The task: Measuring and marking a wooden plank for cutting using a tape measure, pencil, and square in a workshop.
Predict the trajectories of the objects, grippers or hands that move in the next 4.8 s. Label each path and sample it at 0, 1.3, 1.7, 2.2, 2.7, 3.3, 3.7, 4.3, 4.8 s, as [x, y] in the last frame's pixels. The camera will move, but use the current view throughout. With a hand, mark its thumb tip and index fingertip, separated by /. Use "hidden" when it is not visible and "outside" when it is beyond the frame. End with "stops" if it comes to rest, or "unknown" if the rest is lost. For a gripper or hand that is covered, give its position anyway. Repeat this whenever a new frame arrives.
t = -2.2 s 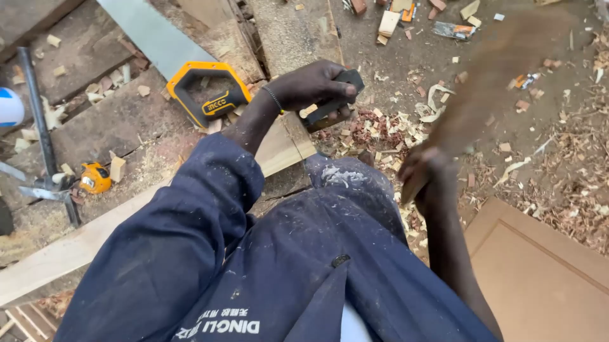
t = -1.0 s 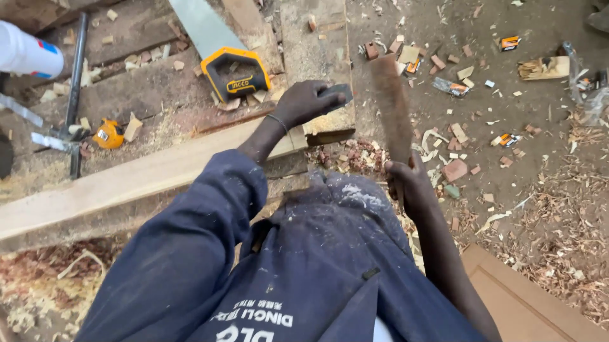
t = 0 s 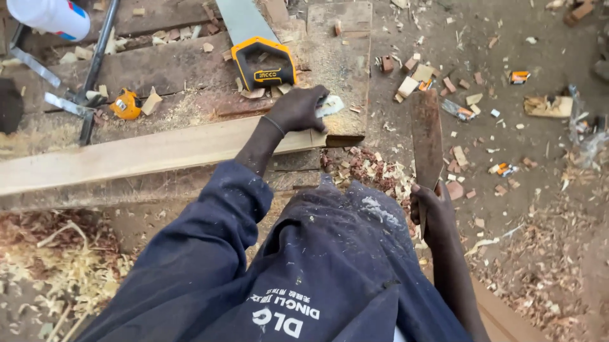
slotted metal plane blade: [327, 106] [333, 117] [349, 90] [359, 110] [358, 118] [351, 124] [339, 125] [295, 94] [329, 68]
wooden club mallet: [427, 147] [417, 139] [430, 166] [430, 188] [554, 227] [491, 181] [444, 171] [416, 170] [414, 142]
left hand: [327, 133]/[327, 97] [340, 138]/[329, 113] [362, 91]/[360, 85] [376, 122]/[367, 116] [373, 132]/[366, 123] [365, 136]/[362, 128] [353, 140]/[346, 127] [309, 92]/[302, 96] [335, 66]/[324, 63]
right hand: [413, 187]/[420, 185] [411, 172]/[408, 187] [415, 208]/[413, 210] [405, 233]/[418, 213] [575, 231]/[560, 203] [421, 197]/[410, 204] [394, 204]/[386, 208] [398, 209]/[402, 204] [378, 195]/[411, 179]

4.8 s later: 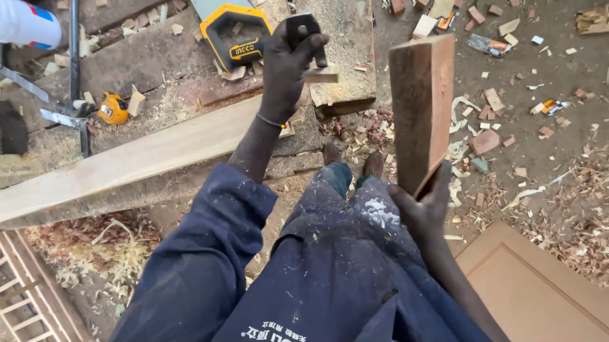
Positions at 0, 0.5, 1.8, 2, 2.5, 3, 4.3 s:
slotted metal plane blade: [308, 42] [304, 41] [327, 86] [328, 89] [320, 92] [318, 98] [351, 87]
wooden club mallet: [422, 116] [403, 160] [457, 134] [531, 149] [470, 96] [437, 113] [484, 128]
left hand: [315, 38]/[302, 36] [316, 26]/[313, 16] [348, 84]/[342, 88] [348, 87]/[344, 91] [342, 92]/[339, 97] [347, 92]/[343, 97] [360, 95]/[349, 91]
right hand: [384, 184]/[423, 158] [399, 206]/[425, 200] [426, 182]/[434, 171] [519, 165]/[506, 153] [439, 155]/[434, 143] [415, 171]/[426, 159] [438, 183]/[438, 186]

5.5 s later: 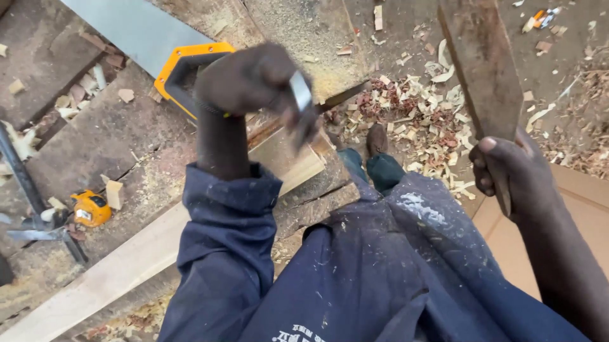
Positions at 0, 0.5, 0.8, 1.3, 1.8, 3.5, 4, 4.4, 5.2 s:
slotted metal plane blade: [303, 106] [343, 101] [340, 105] [345, 93] [348, 105] [346, 105] [345, 103] [334, 112] [110, 158]
wooden club mallet: [485, 81] [442, 101] [420, 112] [488, 91] [568, 197] [543, 129] [503, 96] [492, 89] [151, 131]
left hand: [292, 119]/[289, 128] [360, 99]/[343, 101] [354, 107]/[348, 109] [367, 85]/[357, 89] [372, 98]/[368, 106] [365, 96]/[358, 100] [368, 95]/[341, 98] [331, 126]/[332, 127] [165, 193]/[144, 185]

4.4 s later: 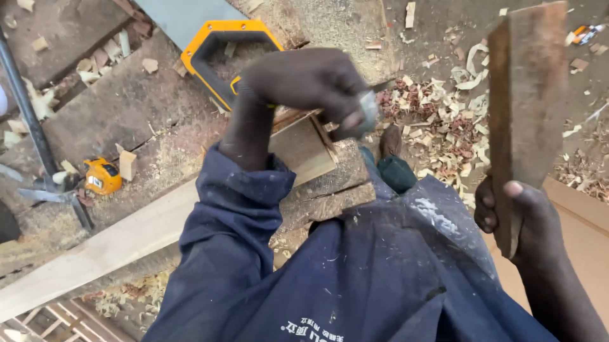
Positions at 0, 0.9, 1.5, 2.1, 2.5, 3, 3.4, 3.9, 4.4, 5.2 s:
slotted metal plane blade: [358, 114] [125, 134] stops
wooden club mallet: [525, 109] [167, 113] stops
hand saw with yellow and black handle: [200, 17] [200, 17] outside [433, 126] [418, 163] [407, 147] [471, 258] [444, 139] [445, 221] [510, 229]
long pale wooden plank: [128, 239] [128, 239] [161, 225] [165, 236] [168, 238] [165, 240] [169, 239] [183, 231] [178, 231] [190, 263]
left hand: [355, 129]/[355, 130] [178, 175]/[157, 165] [280, 196]/[257, 153] [305, 186]/[278, 147] [303, 181]/[277, 142] [304, 183]/[279, 150] [302, 181]/[280, 152] [306, 182]/[283, 152] [306, 184]/[281, 140] [335, 226]/[299, 203]
right hand: [506, 194]/[488, 191] [206, 134]/[201, 103] [340, 72]/[348, 68] [455, 215]/[460, 214] [448, 246]/[466, 221] [446, 231]/[452, 211] [501, 335]/[507, 301] [464, 242]/[463, 227] [472, 299]/[477, 286] [520, 297]/[519, 315]

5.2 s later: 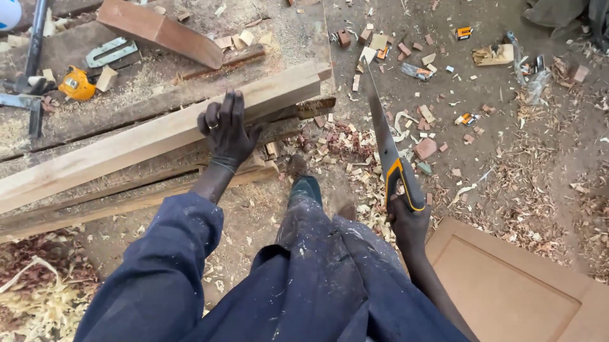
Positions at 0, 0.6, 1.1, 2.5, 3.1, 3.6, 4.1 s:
slotted metal plane blade: [111, 52] [111, 52] [111, 52] [111, 52] [129, 50] [133, 59] outside
wooden club mallet: [160, 32] [160, 32] [160, 32] [160, 32] [146, 20] [152, 3] [388, 21]
hand saw with yellow and black handle: [386, 147] [366, 118] [344, 124] outside outside stops
long pale wooden plank: [133, 147] [116, 136] [117, 126] [53, 151] [81, 147] stops
left hand: [265, 125]/[241, 92] [263, 94]/[227, 58] [260, 101]/[239, 55] [227, 68]/[220, 49] [90, 34]/[106, 43] [110, 65]/[114, 63] outside
right hand: [392, 196]/[392, 210] [377, 177]/[378, 180] [362, 182]/[364, 185] [264, 9]/outside [175, 58]/[174, 19] [185, 39]/[192, 30] [402, 73]/[386, 81]

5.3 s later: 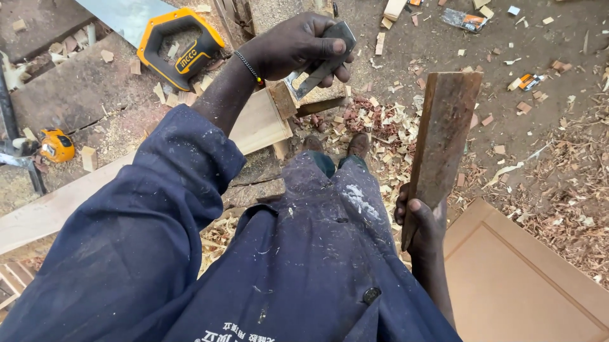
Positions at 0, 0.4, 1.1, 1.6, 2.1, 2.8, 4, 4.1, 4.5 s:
slotted metal plane blade: [320, 63] [319, 65] [320, 73] [316, 70] [302, 74] [278, 77] [289, 88] stops
wooden club mallet: [442, 147] [437, 143] [448, 137] [501, 168] [444, 124] [433, 118] [377, 134] [378, 122] [398, 121]
left hand: [345, 49]/[346, 58] [345, 53]/[345, 60] [349, 67]/[348, 74] [349, 63]/[347, 68] [336, 73]/[340, 75] [318, 80]/[325, 80] [331, 86]/[331, 88] [330, 88]/[327, 89] [329, 93]/[329, 93]
right hand: [413, 203]/[422, 180] [411, 200]/[419, 179] [419, 194]/[428, 175] [470, 189]/[458, 176] [401, 188]/[402, 173] [404, 187]/[415, 177] [373, 203]/[405, 176] [384, 193]/[408, 172] [366, 189]/[396, 164]

